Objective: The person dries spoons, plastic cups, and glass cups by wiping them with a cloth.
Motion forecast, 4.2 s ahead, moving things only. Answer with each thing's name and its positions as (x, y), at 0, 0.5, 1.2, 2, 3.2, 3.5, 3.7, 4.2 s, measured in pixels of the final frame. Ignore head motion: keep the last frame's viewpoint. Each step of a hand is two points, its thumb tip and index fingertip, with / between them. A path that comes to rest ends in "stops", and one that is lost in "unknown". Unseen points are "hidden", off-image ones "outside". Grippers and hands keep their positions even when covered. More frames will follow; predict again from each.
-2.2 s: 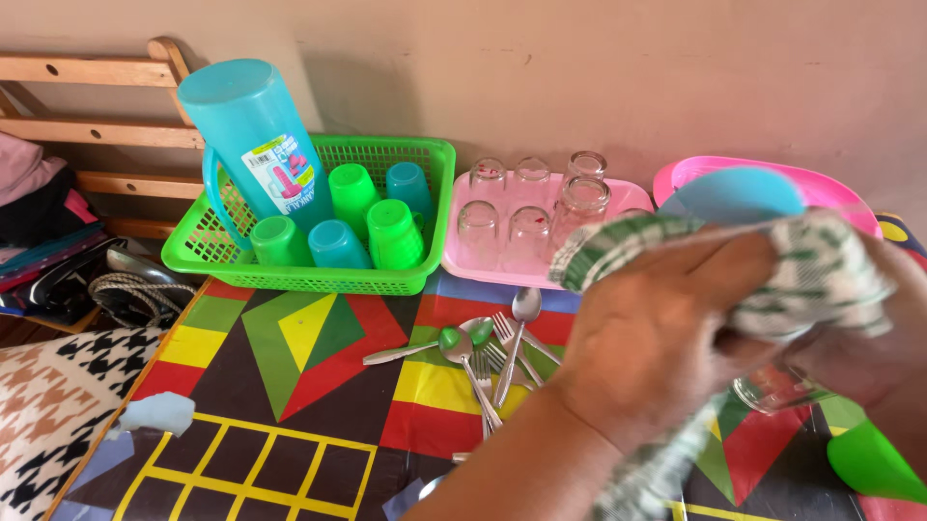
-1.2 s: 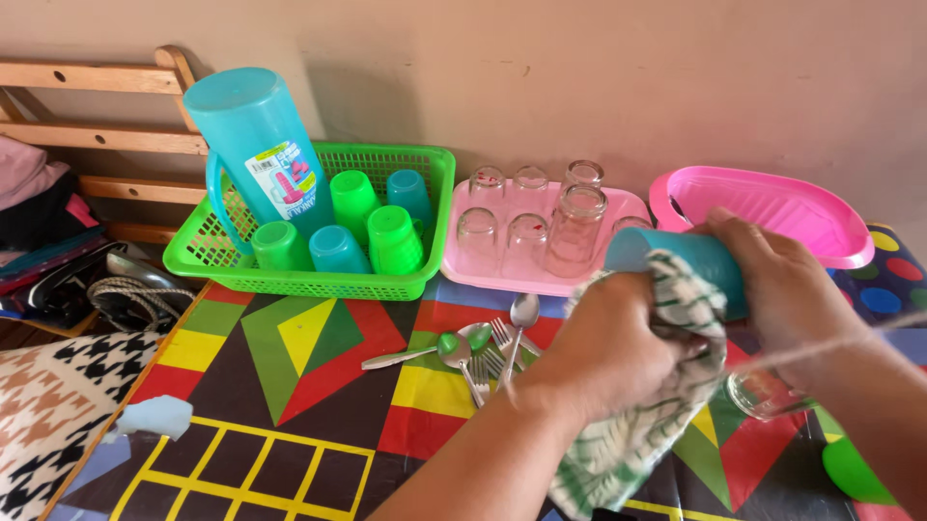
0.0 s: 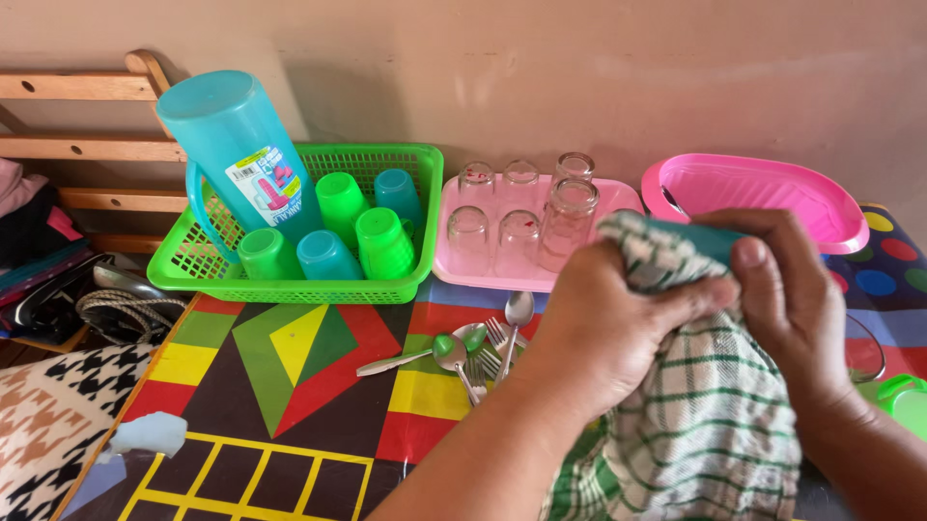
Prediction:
blue plastic cup: (692, 258) (713, 261) (722, 255) (699, 282) (701, 247) (700, 248) (697, 266) (686, 314)
green and white checked cloth: (688, 376) (701, 377) (608, 275) (676, 379) (619, 251) (630, 251) (629, 252) (593, 279)
left hand: (737, 296)/(714, 274) (738, 307)/(704, 287) (705, 317)/(723, 298) (721, 327)/(697, 302) (706, 200)/(675, 155) (663, 161)/(646, 150) (716, 228)/(685, 143) (706, 159)/(707, 116)
right hand: (753, 242)/(721, 227) (742, 262)/(710, 241) (752, 212)/(694, 239) (726, 275)/(694, 258) (698, 289)/(683, 270) (706, 295)/(691, 271) (719, 288)/(706, 260) (769, 291)/(717, 272)

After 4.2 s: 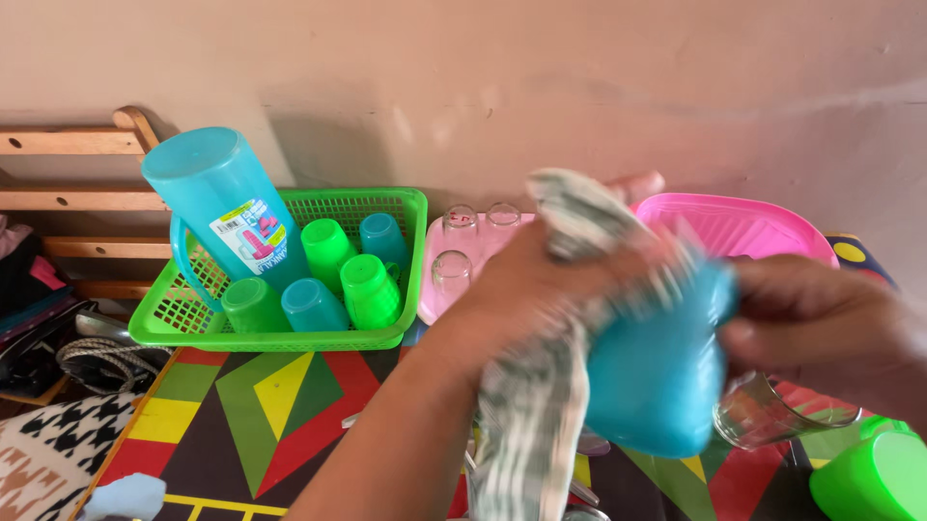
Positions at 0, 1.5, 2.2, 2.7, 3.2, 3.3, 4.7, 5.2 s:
blue plastic cup: (659, 359) (646, 410) (759, 293) (753, 316) (785, 317) (704, 373) (846, 363) (854, 326)
green and white checked cloth: (558, 340) (594, 352) (607, 346) (648, 322) (635, 370) (641, 373) (732, 355) (744, 358)
left hand: (653, 233)/(661, 176) (682, 307)/(647, 271) (669, 263)/(641, 218) (750, 287)/(665, 162) (734, 286)/(670, 168) (720, 275)/(685, 187) (800, 332)/(757, 185) (792, 345)/(736, 183)
right hand: (736, 337)/(686, 315) (700, 320)/(640, 326) (769, 271)/(698, 265) (740, 274)/(676, 287) (761, 286)/(704, 293) (718, 302)/(655, 303) (775, 337)/(722, 308) (747, 320)/(699, 306)

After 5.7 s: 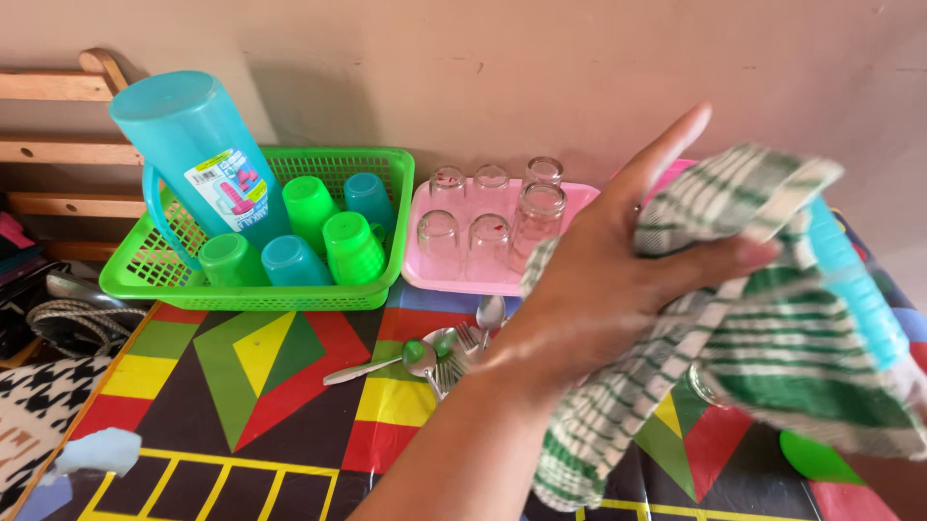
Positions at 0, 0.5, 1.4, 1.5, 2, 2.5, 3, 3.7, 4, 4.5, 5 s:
blue plastic cup: (847, 289) (801, 298) (825, 304) (783, 283) (720, 205) (721, 239) (704, 235) (680, 228) (669, 226) (678, 255) (824, 329)
green and white checked cloth: (724, 311) (690, 294) (726, 309) (664, 315) (590, 302) (561, 281) (571, 311) (624, 281) (597, 257) (554, 246) (602, 287)
left hand: (768, 256)/(705, 122) (739, 241)/(718, 124) (757, 284)/(682, 102) (748, 357)/(720, 163) (668, 253)/(646, 161) (667, 211)/(653, 191) (722, 236)/(629, 182) (784, 234)/(715, 212) (599, 144)/(648, 149) (564, 171)/(530, 194) (820, 366)/(782, 299)
right hand: (794, 273)/(724, 271) (757, 295)/(722, 271) (789, 220)/(741, 197) (792, 212)/(738, 196) (774, 190)/(724, 189) (709, 263)/(684, 259) (681, 304)/(669, 243) (711, 319)/(690, 260) (718, 242)/(684, 227) (733, 215)/(690, 225) (737, 221)/(686, 220)

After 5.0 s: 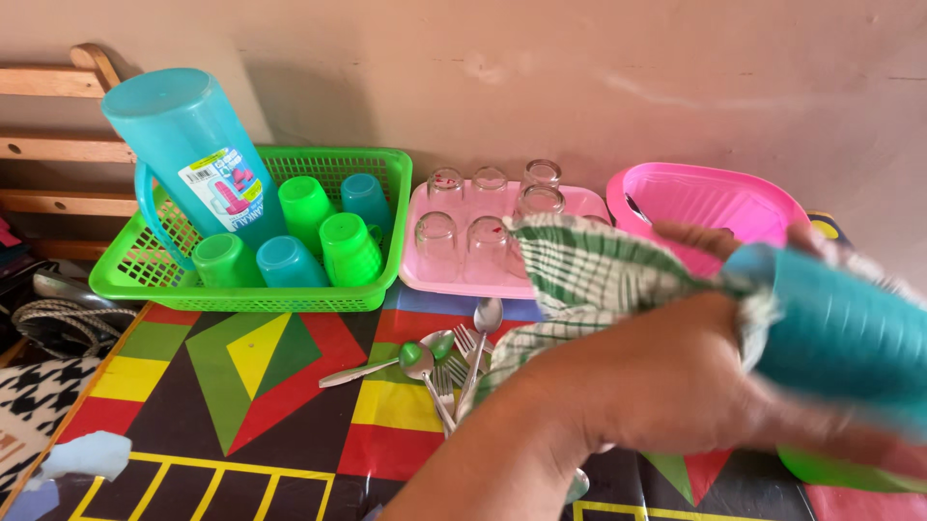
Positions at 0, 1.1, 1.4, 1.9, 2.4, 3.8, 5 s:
blue plastic cup: (826, 330) (712, 274) (776, 281) (748, 241) (748, 226) (730, 185) (757, 290)
green and white checked cloth: (608, 289) (563, 325) (623, 295) (624, 278) (605, 264) (563, 298) (657, 391)
left hand: (833, 370)/(788, 302) (749, 353)/(733, 298) (824, 322)/(754, 274) (817, 294)/(750, 236) (770, 300)/(749, 250) (770, 211)/(705, 180) (801, 376)/(768, 328)
right hand: (740, 222)/(687, 221) (756, 213)/(709, 238) (746, 268)/(715, 235) (794, 211)/(743, 219) (813, 204)/(748, 233) (736, 213)/(698, 172) (769, 237)/(704, 236)

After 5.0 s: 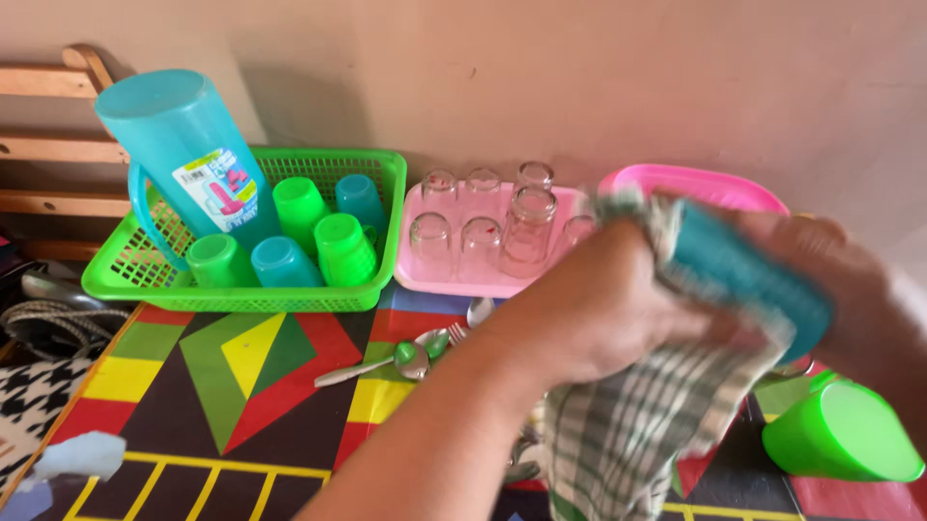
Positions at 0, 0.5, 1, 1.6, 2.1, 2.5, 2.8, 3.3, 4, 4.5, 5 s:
blue plastic cup: (746, 282) (741, 238) (674, 284) (712, 250) (730, 215) (692, 245) (659, 272) (704, 311) (619, 273) (619, 270) hidden
green and white checked cloth: (652, 376) (650, 356) (470, 372) (699, 352) (722, 348) (723, 339) (655, 378) (622, 351) (570, 255) (574, 301) (654, 263)
left hand: (789, 356)/(758, 315) (782, 314)/(723, 274) (654, 269)/(642, 263) (751, 351)/(700, 315) (723, 317)/(686, 281) (714, 271)/(677, 262) (717, 316)/(709, 291) (691, 343)/(690, 302) (547, 218)/(549, 224) (578, 187)/(575, 226) (687, 159)/(610, 197)
right hand: (758, 230)/(695, 230) (806, 196)/(713, 221) (731, 248)/(689, 248) (738, 235)/(691, 233) (760, 203)/(710, 222) (727, 231)/(676, 246) (708, 230)/(670, 239) (690, 236)/(633, 273) (639, 288)/(622, 253) (638, 296)/(626, 285) (736, 259)/(700, 223)

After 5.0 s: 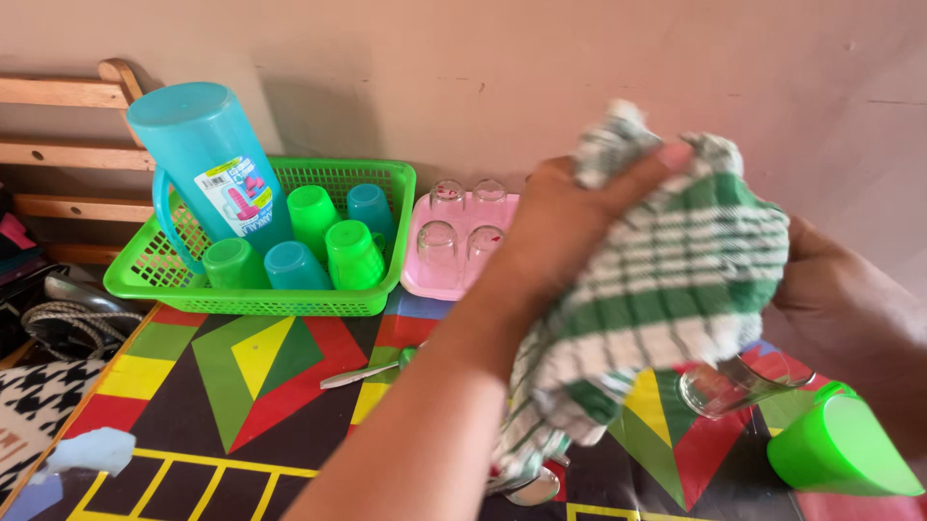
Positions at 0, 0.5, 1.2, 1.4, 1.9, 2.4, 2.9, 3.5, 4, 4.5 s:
blue plastic cup: hidden hidden (713, 352) hidden hidden hidden (755, 288) (756, 289) (785, 294) (773, 277)
green and white checked cloth: (652, 282) (618, 316) (634, 346) (659, 324) (664, 332) (645, 335) (646, 352) (653, 369) (647, 367) (650, 346)
left hand: (682, 185)/(611, 218) (622, 195)/(619, 229) (675, 274)/(659, 268) (703, 275)/(661, 273) (708, 283)/(668, 275) (707, 240)/(655, 242) (702, 301)/(686, 277) (697, 271)/(690, 254) (711, 258)/(689, 261) (719, 243)/(682, 248)
right hand: (733, 281)/(698, 247) (721, 272)/(664, 266) (723, 259)/(658, 270) (708, 269)/(653, 291) (705, 249)/(643, 265) (724, 240)/(660, 254) (729, 267)/(667, 264) (735, 278)/(672, 275) (738, 263)/(673, 265) (742, 252)/(681, 254)

